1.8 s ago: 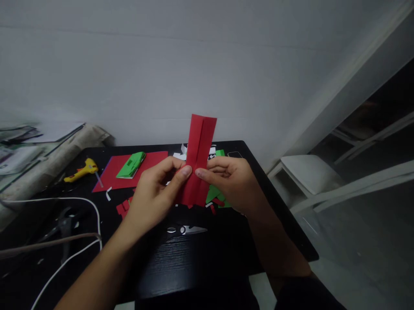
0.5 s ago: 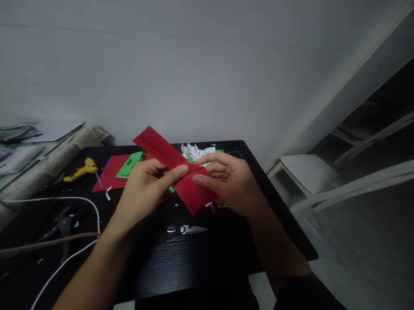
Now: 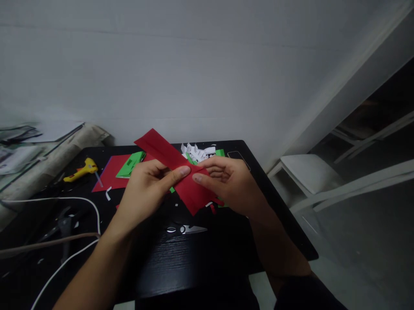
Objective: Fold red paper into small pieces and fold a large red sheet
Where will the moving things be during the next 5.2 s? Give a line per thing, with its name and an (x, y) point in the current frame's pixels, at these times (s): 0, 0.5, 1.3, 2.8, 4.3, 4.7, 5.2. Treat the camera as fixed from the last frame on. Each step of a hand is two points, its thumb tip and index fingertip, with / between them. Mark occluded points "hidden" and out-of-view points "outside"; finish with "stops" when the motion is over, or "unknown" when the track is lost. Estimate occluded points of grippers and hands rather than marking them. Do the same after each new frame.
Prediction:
folded red paper strip: (177, 169) (179, 170) (188, 165) (195, 158) (189, 156) (195, 154) (186, 173)
left hand: (188, 170)/(182, 177) (192, 173)/(191, 172) (191, 169)/(184, 181) (185, 167)/(186, 171) (183, 165)/(182, 167) (190, 171)/(185, 163) (172, 165)/(181, 165)
right hand: (191, 179)/(194, 170) (195, 171)/(194, 173) (199, 164)/(199, 166) (194, 165)/(194, 165) (194, 166)/(194, 166) (195, 165)/(197, 166) (207, 156)/(201, 148)

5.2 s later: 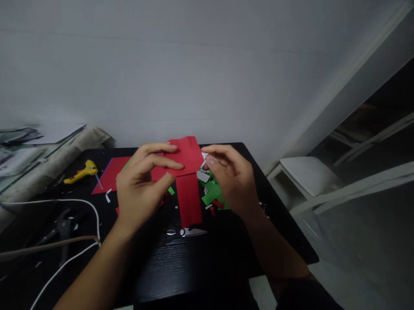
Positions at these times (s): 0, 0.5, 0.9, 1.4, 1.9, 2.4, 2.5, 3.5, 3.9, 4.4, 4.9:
folded red paper strip: (187, 175) (194, 187) (201, 163) (201, 162) (197, 164) (195, 199) (193, 202) (193, 215) stops
left hand: (173, 167)/(182, 168) (181, 169)/(187, 168) (185, 168)/(188, 173) (179, 167)/(180, 174) (188, 167)/(186, 173) (191, 195)/(189, 203) (191, 198)/(188, 205) (193, 212)/(192, 213) stops
right hand: (208, 158)/(202, 151) (198, 170)/(189, 172) (193, 171)/(192, 167) (195, 170)/(198, 174) (194, 165)/(202, 183) (197, 208)/(205, 219) (199, 208)/(205, 217) (200, 218)/(196, 218) (202, 218)/(196, 218) (202, 218)/(195, 215) (202, 218)/(197, 218)

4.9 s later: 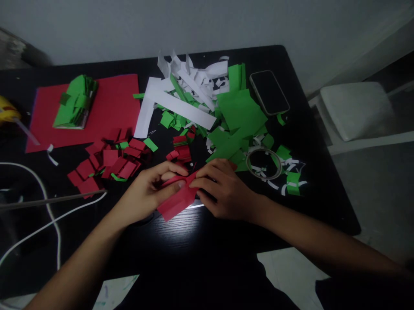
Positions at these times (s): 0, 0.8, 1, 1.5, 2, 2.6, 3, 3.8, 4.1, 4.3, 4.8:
folded red paper strip: (186, 187) (189, 179) (190, 179) (190, 179) (189, 174) (190, 175) (193, 181) (198, 178) (196, 186) (196, 189) (199, 181)
left hand: (185, 183)/(186, 175) (184, 186)/(185, 172) (186, 186)/(189, 182) (187, 187)/(190, 175) (183, 186)/(180, 161) (186, 177)/(172, 162) (188, 181)/(173, 172) (193, 213)/(202, 205) (187, 206)/(186, 213) (186, 207)/(186, 212) (181, 195)/(182, 193)
right hand: (201, 188)/(192, 188) (202, 182)/(194, 180) (202, 180)/(196, 182) (201, 181)/(195, 182) (191, 182)/(195, 172) (198, 176)/(217, 145) (194, 184)/(194, 178) (199, 179)/(194, 173) (197, 184)/(189, 186) (195, 190)/(188, 190) (199, 180)/(194, 169)

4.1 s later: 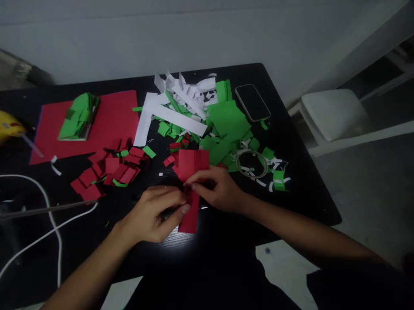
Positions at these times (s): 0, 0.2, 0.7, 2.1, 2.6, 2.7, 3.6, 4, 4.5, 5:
left hand: (184, 205)/(183, 211) (183, 205)/(183, 209) (179, 196)/(179, 193) (182, 200)/(184, 193) (183, 201)/(182, 189) (184, 200)/(184, 191) (184, 200)/(191, 195) (183, 203)/(190, 195) (182, 200)/(187, 188) (180, 197)/(182, 187)
right hand: (193, 185)/(185, 187) (191, 191)/(185, 191) (194, 181)/(189, 171) (190, 188)/(190, 180) (193, 188)/(188, 179) (193, 189)/(188, 179) (194, 187)/(189, 179) (192, 189)/(188, 181) (191, 190)/(189, 183) (190, 188)/(188, 185)

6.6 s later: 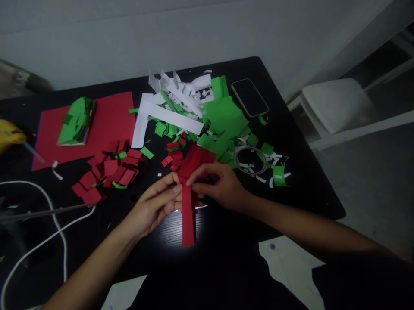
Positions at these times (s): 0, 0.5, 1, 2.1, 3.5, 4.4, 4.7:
folded red paper strip: (188, 187) (187, 187) (190, 188) (185, 196) stops
left hand: (182, 188)/(183, 184) (182, 186)/(182, 184) (185, 188)/(187, 186) (175, 198)/(182, 196) (181, 199)/(188, 191) stops
right hand: (189, 188)/(189, 186) (189, 188)/(185, 184) (191, 187)/(187, 186) (185, 199)/(179, 190) (190, 195)/(184, 182) stops

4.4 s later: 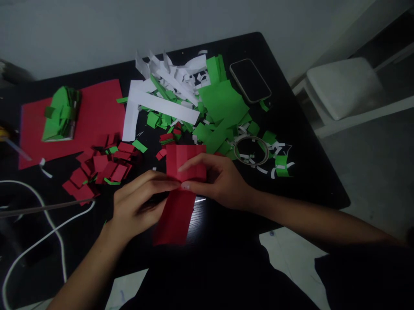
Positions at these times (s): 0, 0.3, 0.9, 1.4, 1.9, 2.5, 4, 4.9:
folded red paper strip: (181, 189) (183, 189) (183, 187) (182, 186) (185, 185) (189, 183) (185, 181) (183, 176)
left hand: (176, 196)/(182, 186) (177, 196)/(184, 188) (175, 195)/(178, 185) (176, 193)/(177, 185) (176, 195)/(173, 184) (174, 194)/(174, 185) (174, 194)/(172, 185) (174, 190)/(171, 183)
right hand: (184, 187)/(180, 172) (185, 186)/(180, 173) (186, 184)/(177, 164) (186, 186)/(178, 164) (183, 189)/(177, 174) (182, 190)/(179, 177) (188, 185)/(179, 179) (195, 195)/(174, 197)

